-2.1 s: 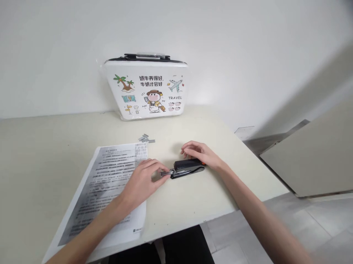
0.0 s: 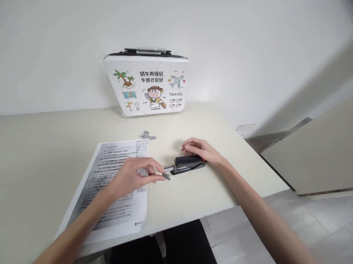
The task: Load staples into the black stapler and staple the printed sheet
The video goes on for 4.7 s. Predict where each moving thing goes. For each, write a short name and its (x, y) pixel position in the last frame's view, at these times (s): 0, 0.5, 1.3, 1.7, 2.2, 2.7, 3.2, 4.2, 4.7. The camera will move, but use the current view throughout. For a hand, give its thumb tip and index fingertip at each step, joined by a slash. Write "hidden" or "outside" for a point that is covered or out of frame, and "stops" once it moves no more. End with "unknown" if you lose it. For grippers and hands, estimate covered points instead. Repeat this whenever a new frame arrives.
black stapler: (188, 164) (188, 164) (188, 164) (188, 164) (188, 164) (188, 164) (188, 165) (184, 172) (181, 176)
printed sheet: (110, 188) (110, 188) (110, 188) (110, 188) (110, 188) (110, 188) (110, 188) (110, 188) (107, 195)
strip of staples: (167, 176) (163, 169) (165, 170) (166, 171) (167, 170) (166, 169) (164, 172) hidden hidden
left hand: (165, 179)/(164, 174) (165, 170)/(165, 171) (164, 171)/(168, 174) (165, 171)/(169, 171) (166, 171)/(170, 168) (166, 171)/(170, 171) (167, 173)/(171, 171) (176, 176)/(167, 176) (125, 247)/(132, 200)
right hand: (185, 147)/(183, 148) (185, 147)/(183, 148) (185, 147)/(183, 148) (185, 148)/(183, 148) (185, 148)/(184, 148) (185, 148)/(184, 148) (185, 148)/(184, 148) (182, 147)/(180, 157) (177, 161)/(178, 167)

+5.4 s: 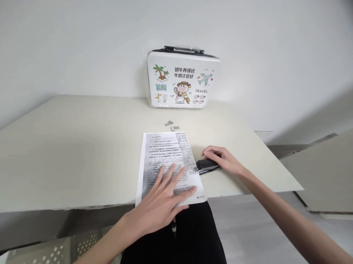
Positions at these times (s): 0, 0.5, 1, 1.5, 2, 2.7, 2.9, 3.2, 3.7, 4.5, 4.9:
black stapler: (208, 166) (205, 167) (201, 167) (198, 167) (196, 168) (220, 160) (220, 162) (202, 167) (228, 154) (257, 145) (260, 146)
printed sheet: (169, 166) (172, 165) (171, 166) (171, 166) (171, 163) (169, 163) (170, 166) (167, 168) (169, 176) (224, 138) (230, 137)
left hand: (184, 204)/(199, 189) (201, 182)/(198, 153) (202, 180)/(199, 154) (202, 180)/(198, 154) (202, 179)/(198, 155) (200, 179)/(194, 158) (200, 179)/(193, 157) (195, 183)/(193, 158) (194, 196)/(195, 165) (244, 152)/(245, 140) (246, 148)/(246, 142)
right hand: (204, 153)/(203, 159) (195, 146)/(190, 147) (190, 149)/(186, 150) (191, 149)/(187, 151) (190, 152)/(186, 150) (187, 156)/(182, 147) (185, 156)/(181, 148) (203, 155)/(193, 155) (226, 156)/(229, 152) (254, 147)/(263, 144) (255, 148)/(267, 146)

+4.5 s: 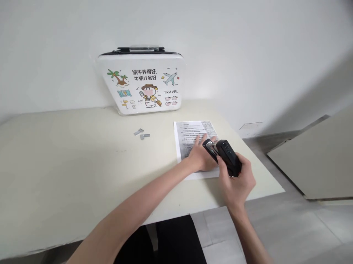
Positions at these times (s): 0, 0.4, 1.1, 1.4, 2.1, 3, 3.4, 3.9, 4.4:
black stapler: (224, 155) (229, 156) (151, 154) (153, 155) (151, 155) (150, 150) (154, 146) (158, 145) (146, 146)
left hand: (220, 160)/(222, 145) (218, 156)/(219, 148) (119, 144)/(125, 143) (120, 143)/(126, 143) (114, 141)/(120, 140) unknown
right hand: (220, 158)/(231, 154) (222, 160)/(236, 156) (142, 160)/(146, 152) (156, 144)/(156, 146) (145, 160)/(148, 153) (153, 154)/(143, 154) (154, 151)/(149, 149) (149, 150)/(155, 145) (137, 151)/(143, 145)

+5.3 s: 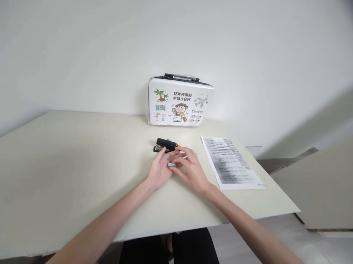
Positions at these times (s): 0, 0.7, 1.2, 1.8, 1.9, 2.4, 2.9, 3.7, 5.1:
black stapler: (166, 145) (166, 145) (166, 145) (166, 145) (166, 145) (168, 143) (169, 140) (170, 140) (167, 138)
strip of staples: (172, 165) (262, 168) (259, 169) stops
left hand: (167, 147)/(179, 151) (171, 147)/(180, 152) (180, 152)/(178, 158) (179, 152)/(178, 158) (179, 153)/(179, 157) (174, 159)/(175, 152) (173, 159)/(174, 151) (174, 159)/(174, 151) (179, 142)/(178, 138)
right hand: (173, 166)/(173, 165) (259, 168)/(261, 170) (219, 178)/(215, 181) (203, 183)/(200, 188) stops

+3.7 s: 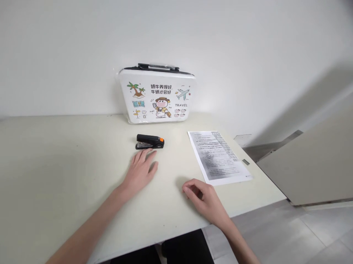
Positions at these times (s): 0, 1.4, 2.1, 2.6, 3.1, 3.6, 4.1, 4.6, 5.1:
black stapler: (150, 142) (148, 139) (124, 137) (123, 140) stops
printed sheet: (217, 155) (217, 155) (217, 155) (216, 156) (204, 172) (153, 199) (125, 200) (128, 192) (128, 192)
left hand: (155, 162)/(157, 153) (161, 143)/(160, 138) (140, 140)/(139, 132) (134, 157)/(135, 144) (134, 161)/(135, 152) (138, 165)/(139, 159) (136, 171)/(133, 157) (135, 170)/(133, 157) (132, 162)/(132, 155)
right hand: (185, 188)/(183, 193) (186, 188)/(183, 193) (186, 188)/(184, 193) (215, 176)/(213, 165) (206, 203)/(207, 182) (148, 243)/(153, 212) (111, 239)/(122, 214) (171, 150)/(171, 158) (174, 148)/(174, 155)

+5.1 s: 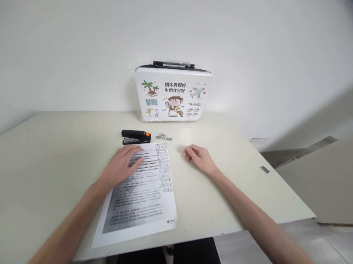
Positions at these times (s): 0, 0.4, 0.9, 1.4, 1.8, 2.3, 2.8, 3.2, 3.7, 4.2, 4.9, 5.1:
black stapler: (136, 137) (136, 137) (136, 135) (187, 152) (208, 167) (206, 168) stops
strip of staples: (169, 139) (169, 139) (169, 139) (169, 139) (169, 139) (169, 139) (169, 139) (169, 139) (176, 141) (181, 165) (180, 169) (181, 170)
left hand: (143, 159)/(143, 152) (140, 148)/(142, 144) (138, 136)/(134, 132) (188, 155)/(184, 148) (209, 170)/(207, 162) (196, 174)/(191, 172) (178, 178)/(175, 172) (167, 142)/(169, 138) (177, 142)/(178, 142) (185, 165)/(186, 165) (186, 171)/(185, 172) (187, 172)/(186, 172)
right hand: (186, 147)/(185, 155) (187, 147)/(185, 154) (188, 145)/(185, 153) (205, 136)/(198, 142) (210, 148)/(205, 151) (212, 148)/(205, 154) (207, 155)/(203, 160) stops

